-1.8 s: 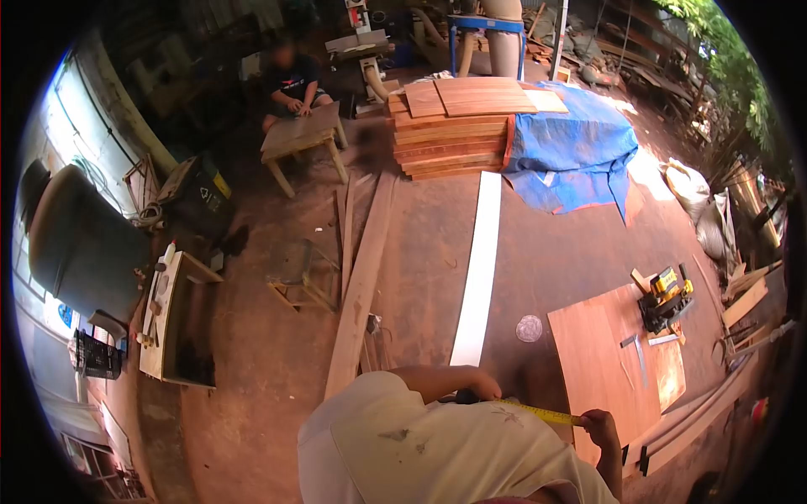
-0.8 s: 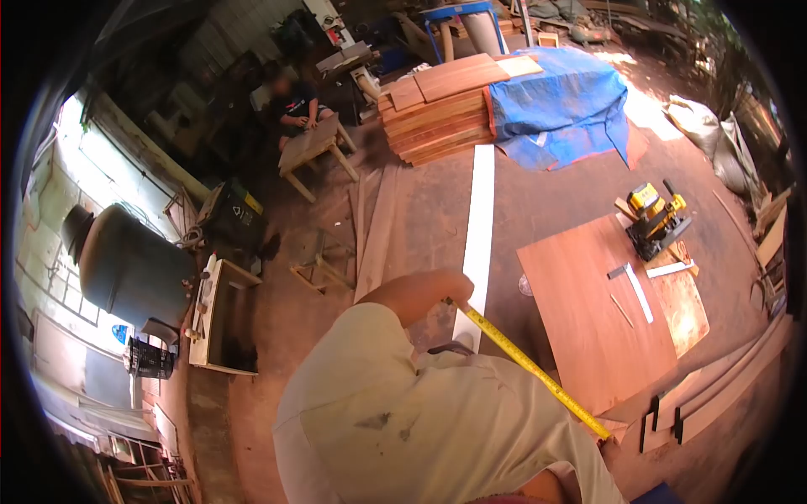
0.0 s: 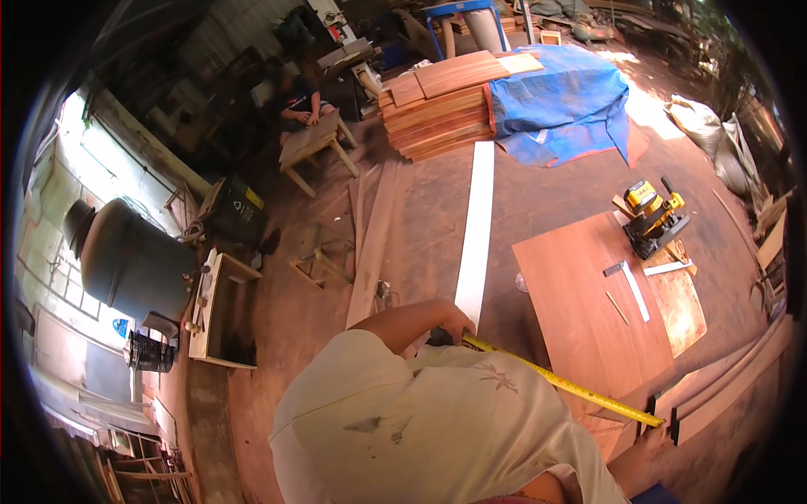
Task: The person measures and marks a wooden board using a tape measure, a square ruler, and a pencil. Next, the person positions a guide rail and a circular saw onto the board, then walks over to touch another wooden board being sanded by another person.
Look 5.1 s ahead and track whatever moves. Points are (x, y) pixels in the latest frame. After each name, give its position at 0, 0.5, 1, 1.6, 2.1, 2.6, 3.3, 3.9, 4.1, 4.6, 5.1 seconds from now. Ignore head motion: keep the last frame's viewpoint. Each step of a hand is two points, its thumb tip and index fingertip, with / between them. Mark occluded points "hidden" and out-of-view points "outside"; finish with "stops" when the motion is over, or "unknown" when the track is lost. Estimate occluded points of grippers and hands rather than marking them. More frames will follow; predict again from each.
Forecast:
yellow and black tape measure: (444, 334) (447, 334) (457, 334) (464, 336) (464, 315) (487, 292) (519, 257) (531, 257) (562, 252) (573, 255) (573, 255)
steel try square with dark handle: (632, 285) (632, 285) (632, 285) (632, 285) (632, 285) (632, 285) (632, 285) (632, 285) (633, 284) (611, 430) (588, 416)
left hand: (455, 348)/(469, 339) (460, 345)/(469, 333) (471, 344)/(477, 339) (478, 335)/(472, 330) (479, 330)/(476, 323) (493, 309)/(488, 298) (524, 261)/(526, 257) (537, 259)/(543, 250) (562, 259)/(572, 245) (589, 316)/(606, 312) (584, 356)/(614, 335)
right hand: (666, 422)/(664, 419) (663, 409)/(661, 405) (621, 391)/(619, 390) (621, 419)/(620, 416) (614, 421)/(612, 418) (635, 374)/(639, 373) (577, 264)/(578, 265) (615, 260)/(625, 266) (612, 273)/(620, 279) (586, 435)/(587, 431) (563, 414)/(562, 414)

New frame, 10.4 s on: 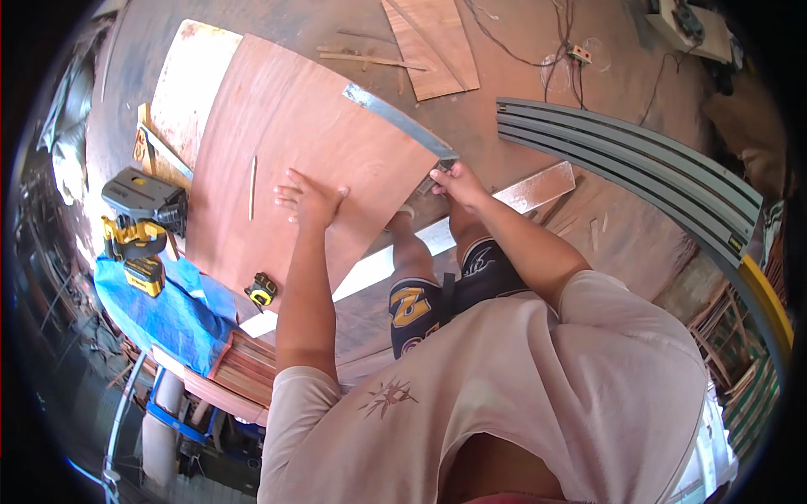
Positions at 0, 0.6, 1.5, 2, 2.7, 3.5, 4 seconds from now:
left hand: (347, 192)/(288, 174) (414, 138)/(358, 99) (416, 139)/(359, 99) (415, 139)/(357, 99) (416, 139)/(358, 97) (374, 103)/(381, 92) (375, 105)/(377, 93)
right hand: (433, 170)/(430, 167) (431, 172)/(428, 173) (436, 165)/(429, 168) (434, 166)/(429, 170) (435, 166)/(429, 168) (434, 166)/(427, 166) (443, 158)/(445, 147)

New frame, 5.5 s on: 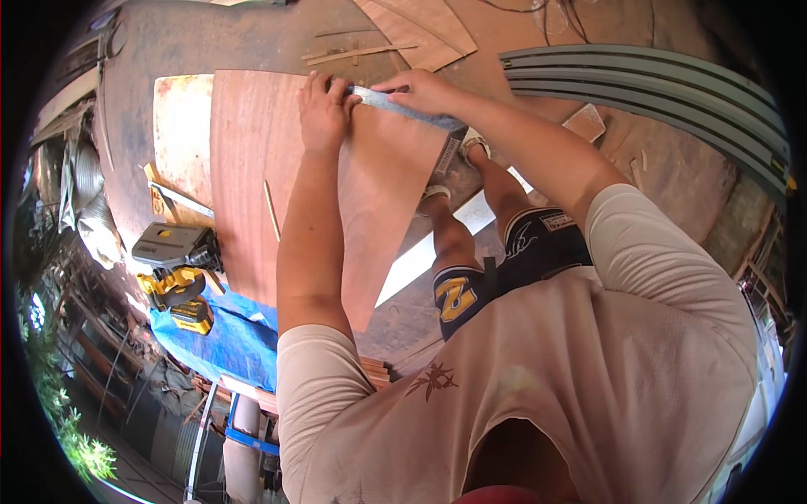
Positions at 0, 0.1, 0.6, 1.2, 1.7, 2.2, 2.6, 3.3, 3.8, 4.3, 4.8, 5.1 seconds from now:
steel try square with dark handle: (412, 111) (412, 112) (404, 107) (399, 110) (402, 110) (381, 102) (402, 110) (412, 108) stops
light wooden pencil: (272, 210) (272, 210) (272, 210) (272, 210) (272, 210) (272, 210) (264, 209) (488, 98) (487, 104) (489, 101) (484, 97) (496, 103)
left hand: (357, 98)/(349, 82) (357, 96)/(349, 80) (359, 96)/(348, 83) (358, 99)/(341, 89) (392, 116)/(337, 92) (398, 111)/(338, 92) (407, 112)/(338, 92) stops
right hand: (392, 101)/(372, 89) (394, 105)/(376, 92) (393, 103)/(380, 90) (382, 101)/(376, 95) (382, 99)/(372, 96) (278, 173)/(271, 173) (266, 201)/(271, 198) (457, 111)/(454, 108) (462, 115)/(460, 111) (461, 115)/(460, 112) (457, 113)/(456, 110) (471, 117)/(468, 115)

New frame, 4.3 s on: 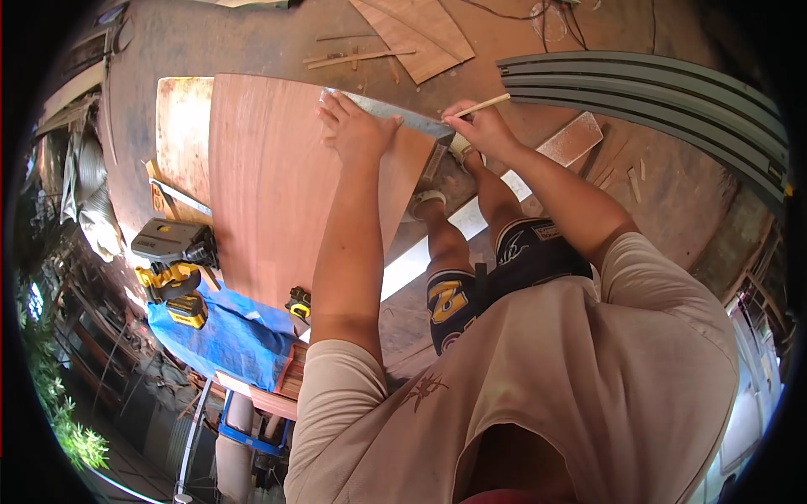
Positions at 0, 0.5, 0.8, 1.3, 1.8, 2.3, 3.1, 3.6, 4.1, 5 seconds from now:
steel try square with dark handle: (402, 116) (401, 116) (400, 116) (399, 114) (394, 125) (240, 145) (250, 66) (254, 67) (259, 67) (249, 68)
light wooden pencil: (477, 107) (471, 104) (484, 110) (447, 116) (448, 118) (258, 167) (290, 169) (291, 170) (290, 170) (293, 53)
left hand: (399, 120)/(334, 94) (398, 119)/(334, 94) (397, 119)/(333, 94) (396, 119)/(333, 95) (385, 120)/(330, 96) (232, 198)/(228, 186) (204, 77)/(208, 73) stops
right hand: (448, 121)/(448, 119) (444, 119)/(444, 116) (458, 124)/(456, 122) (446, 135)/(453, 147) (443, 142)/(447, 153) (278, 183)/(289, 182) (305, 166)/(312, 158) (307, 168)/(315, 158) (307, 169)/(314, 159) (299, 57)/(311, 63)

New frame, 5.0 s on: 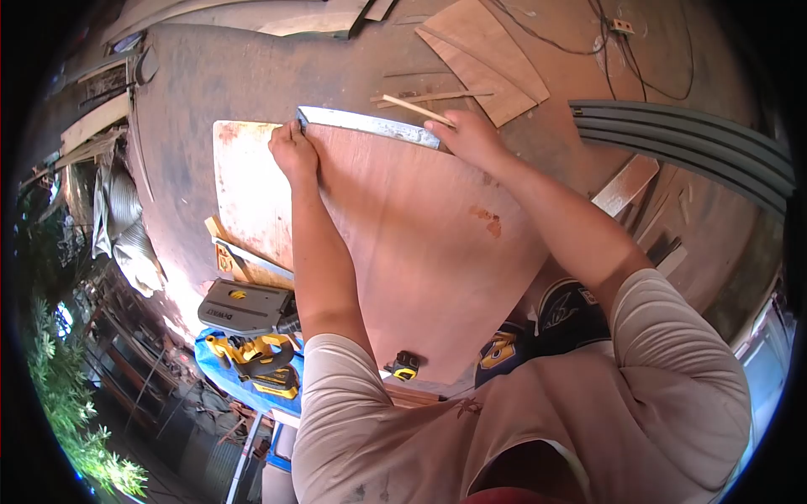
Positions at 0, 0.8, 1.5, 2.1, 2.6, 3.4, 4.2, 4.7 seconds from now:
steel try square with dark handle: (357, 122) (354, 122) (353, 121) (352, 120) (353, 122) (352, 118) (418, 233) (363, 118)
light wooden pencil: (419, 111) (421, 111) (419, 114) (419, 115) (418, 113) (400, 98) (475, 231) (420, 110)
left hand: (295, 124)/(296, 123) (292, 121)/(296, 135) (290, 121)/(295, 138) (291, 119)/(295, 136) (291, 118)/(295, 137) (300, 115)/(288, 132) (366, 229)/(356, 225) (310, 123)/(294, 114)
right hand: (433, 120)/(443, 127) (427, 126)/(441, 138) (423, 129)/(436, 141) (422, 130)/(435, 138) (420, 132)/(432, 139) (413, 118)/(423, 119) (491, 247)/(492, 243) (435, 131)/(441, 130)

